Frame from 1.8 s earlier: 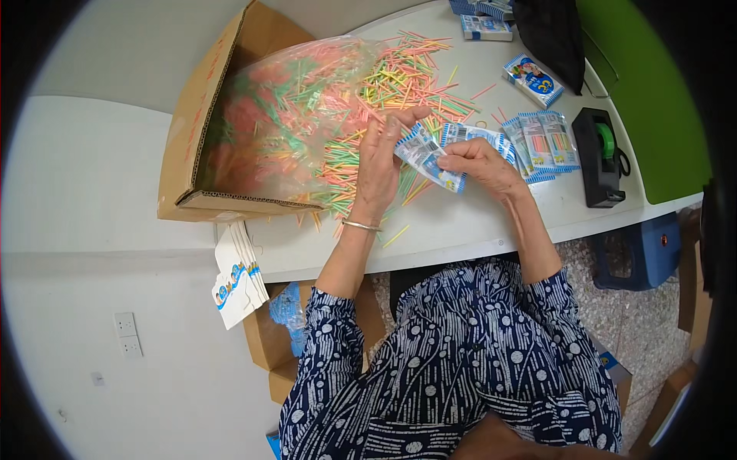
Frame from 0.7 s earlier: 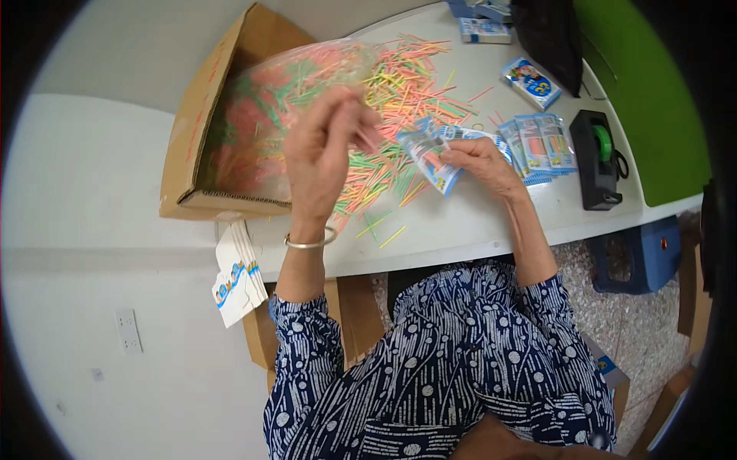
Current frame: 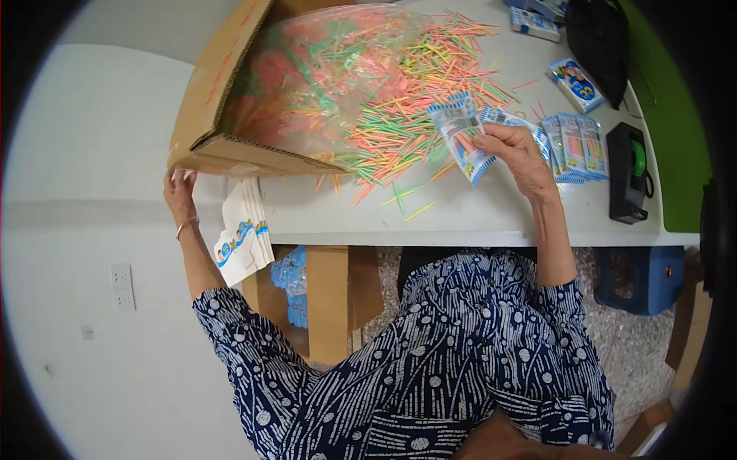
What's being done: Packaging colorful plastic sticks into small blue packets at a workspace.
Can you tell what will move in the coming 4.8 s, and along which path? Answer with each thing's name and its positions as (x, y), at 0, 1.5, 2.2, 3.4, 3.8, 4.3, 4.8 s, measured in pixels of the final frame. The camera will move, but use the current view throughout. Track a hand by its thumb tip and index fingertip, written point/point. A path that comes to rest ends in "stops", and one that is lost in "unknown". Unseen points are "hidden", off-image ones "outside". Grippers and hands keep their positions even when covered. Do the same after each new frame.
small blue and clear packet: (463, 137) (472, 177) (492, 166) (486, 192) (551, 147) (566, 145) (581, 143)
bunch of colorful plastic sticks: (465, 144) (458, 183) (480, 170) (470, 196) (543, 152) hidden hidden
left hand: (179, 167)/(180, 163) (454, 173)/(450, 144) (432, 187)/(432, 162) (448, 163)/(451, 142) (456, 164)/(459, 148) (457, 175)/(459, 164) (464, 149)/(461, 132)
right hand: (476, 140)/(472, 148) (464, 181)/(460, 181) (478, 176)/(474, 178) (469, 202)/(467, 208) (537, 161)/(534, 163) (529, 130)/(538, 107) (519, 125)/(522, 113)

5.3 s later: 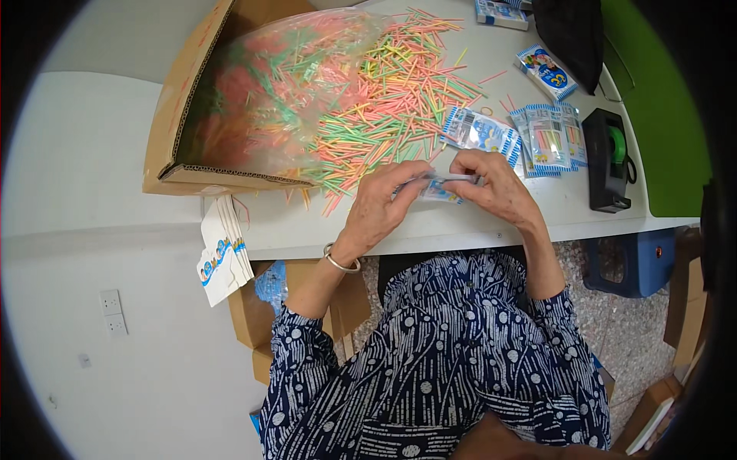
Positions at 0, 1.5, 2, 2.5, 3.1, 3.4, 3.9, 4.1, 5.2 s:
small blue and clear packet: (441, 186) (419, 205) (422, 186) (424, 171) (418, 94) (418, 87) (412, 84) (408, 82) (417, 147)
bunch of colorful plastic sticks: hidden hidden hidden hidden (349, 97) (378, 114) (374, 106) (363, 106) (364, 104)
left hand: (423, 183)/(426, 170) (402, 190)/(400, 183) (355, 155)/(359, 131) (357, 138)/(357, 124) (349, 81)/(368, 82) (388, 98)/(386, 91) (372, 92)/(375, 86) (357, 88)/(365, 81) (355, 84)/(384, 85)
right hand: (451, 187)/(455, 168) (428, 194)/(433, 189) (436, 179)/(442, 178) (439, 169)/(452, 180) (419, 103)/(406, 100) (417, 95)/(404, 89) (416, 91)/(405, 85) (415, 89)/(405, 84) (429, 145)/(421, 151)

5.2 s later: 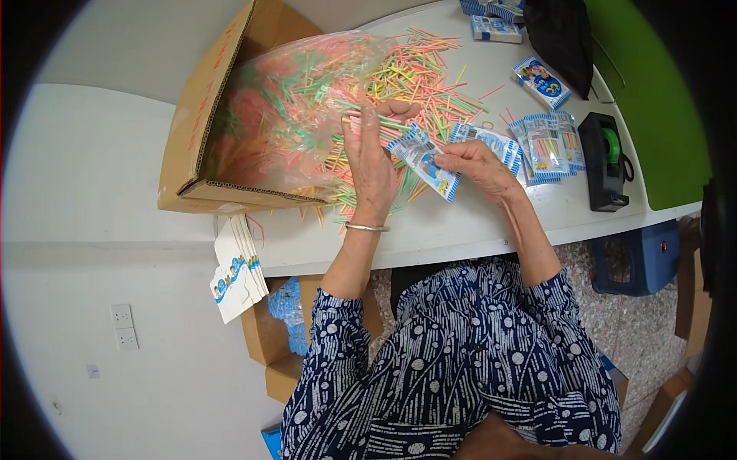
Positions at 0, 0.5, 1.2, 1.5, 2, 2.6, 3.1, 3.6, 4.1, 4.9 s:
small blue and clear packet: (425, 162) (426, 168) (431, 174) (423, 161) (430, 157) (452, 163) (548, 140) (554, 139) stops
small blue and clear packet: (486, 144) (486, 144) (486, 144) (486, 144) (486, 144) (486, 144) (486, 144) (481, 142) (464, 150) (454, 169)
bunch of colorful plastic sticks: (375, 124) (368, 142) (398, 150) (423, 165) (429, 164) (451, 170) hidden hidden hidden hidden
left hand: (367, 105)/(392, 105) (363, 125)/(375, 122) (402, 139)/(405, 131) (388, 129)/(396, 121) (421, 143)/(418, 121) (445, 150)/(433, 116) (474, 151)/(458, 128) (462, 138)/(450, 119) (443, 154)/(442, 143) (432, 133)/(428, 132)
right hand: (436, 161)/(429, 167) (439, 167)/(432, 173) (437, 171)/(437, 181) (435, 161)/(429, 169) (433, 161)/(427, 160) (452, 166)/(453, 173) (543, 134)/(556, 116) (494, 142)/(496, 127) (481, 154)/(486, 144) (465, 169)/(478, 174)

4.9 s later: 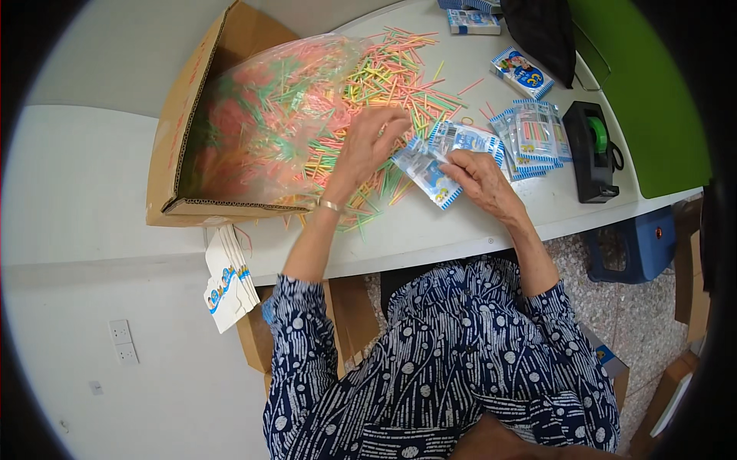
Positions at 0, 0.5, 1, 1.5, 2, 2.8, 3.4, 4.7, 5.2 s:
small blue and clear packet: (428, 171) (422, 191) (424, 191) (424, 118) (419, 93) (397, 140) (406, 150) (419, 159) (496, 131)
bunch of colorful plastic sticks: hidden hidden (416, 109) (341, 93) (392, 115) (336, 99) (367, 118) (422, 162) (497, 135)
left hand: (408, 134)/(404, 133) (423, 115)/(443, 94) (415, 116)/(414, 108) (350, 86)/(362, 87) (396, 100)/(400, 100) (324, 80)/(353, 79) (366, 101)/(396, 103) (418, 140)/(412, 112) (438, 129)/(429, 103)
right hand: (443, 168)/(457, 173) (433, 187)/(439, 184) (433, 185)/(439, 181) (435, 127)/(423, 132) (424, 99)/(413, 96) (415, 138)/(416, 149) (422, 149)/(420, 161) (423, 158)/(418, 159) (498, 140)/(494, 141)

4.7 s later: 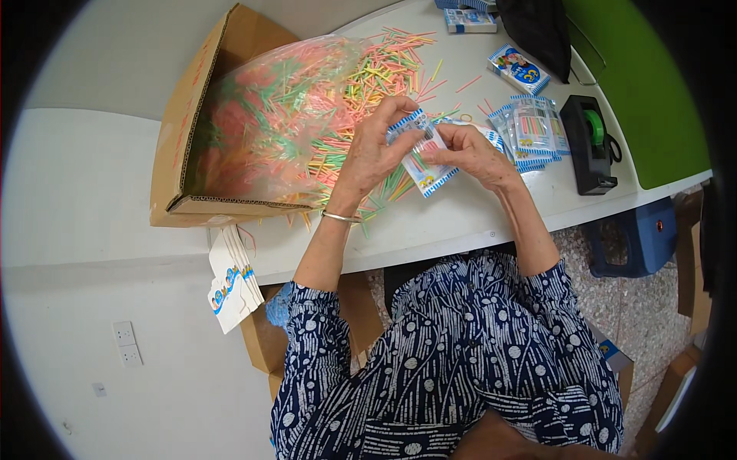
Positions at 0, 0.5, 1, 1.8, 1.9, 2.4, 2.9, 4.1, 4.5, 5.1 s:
small blue and clear packet: (421, 153) (495, 125) (513, 126) (540, 128) stops
small blue and clear packet: (483, 137) (483, 137) (483, 137) (453, 157) (443, 166) (433, 164) (447, 139) (403, 100) (385, 95) (396, 147)
bunch of colorful plastic sticks: (425, 158) (497, 131) hidden hidden hidden hidden hidden hidden hidden hidden
bunch of colorful plastic sticks: hidden hidden hidden hidden hidden hidden (403, 119) (378, 121) (342, 108) (336, 101)
left hand: (420, 136)/(414, 109) (439, 125)/(430, 100) (455, 146)/(454, 128) (435, 149)/(435, 142) (427, 160)/(426, 152) (390, 141)/(389, 115) (403, 132)/(402, 117) (384, 111)/(386, 107) (344, 103)/(355, 100) (322, 82)/(344, 78)
right hand: (425, 154)/(421, 155) (498, 135)/(494, 137) (508, 122)/(516, 97) (463, 158)/(468, 150) (457, 165)/(466, 161) (450, 164)/(460, 171) (461, 144)/(461, 153) (407, 104)/(398, 100) (401, 101)/(394, 96) (419, 147)/(414, 155)

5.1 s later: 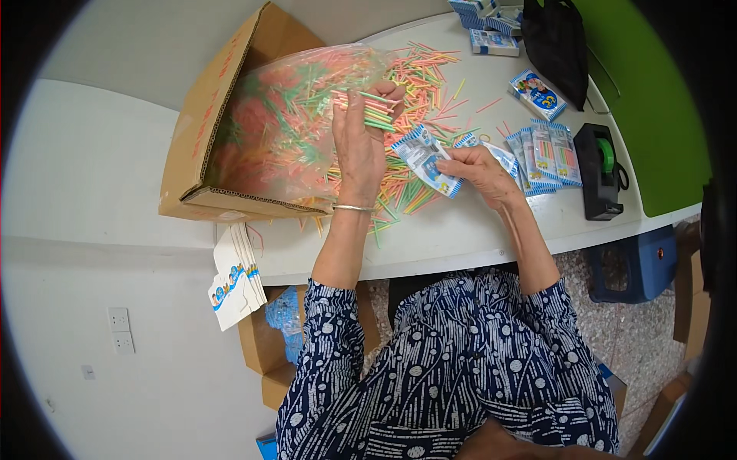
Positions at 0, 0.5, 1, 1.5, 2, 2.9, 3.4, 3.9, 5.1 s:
small blue and clear packet: (428, 160) (437, 162) (436, 165) (439, 161) (435, 163) (442, 162) (446, 168) (455, 165) (556, 152)
small blue and clear packet: (493, 158) (493, 158) (493, 158) (493, 158) (493, 158) (493, 158) (493, 158) (493, 158) (469, 154)
bunch of colorful plastic sticks: (365, 109) (391, 123) (413, 135) (438, 165) (436, 170) (440, 169) (444, 175) (453, 174) hidden
left hand: (354, 88)/(375, 88) (392, 109)/(406, 107) (401, 115)/(424, 117) (400, 118)/(409, 118) (410, 116)/(415, 112) (439, 155)/(438, 132) (448, 162)/(448, 140) (459, 161)/(453, 131) (455, 143)/(450, 137)
right hand: (439, 162)/(433, 169) (447, 167)/(439, 172) (447, 168)/(439, 172) (449, 163)/(440, 166) (446, 167)/(442, 174) (447, 169)/(438, 168) (447, 184)/(443, 183) (452, 177)/(448, 177) (482, 157)/(493, 138)

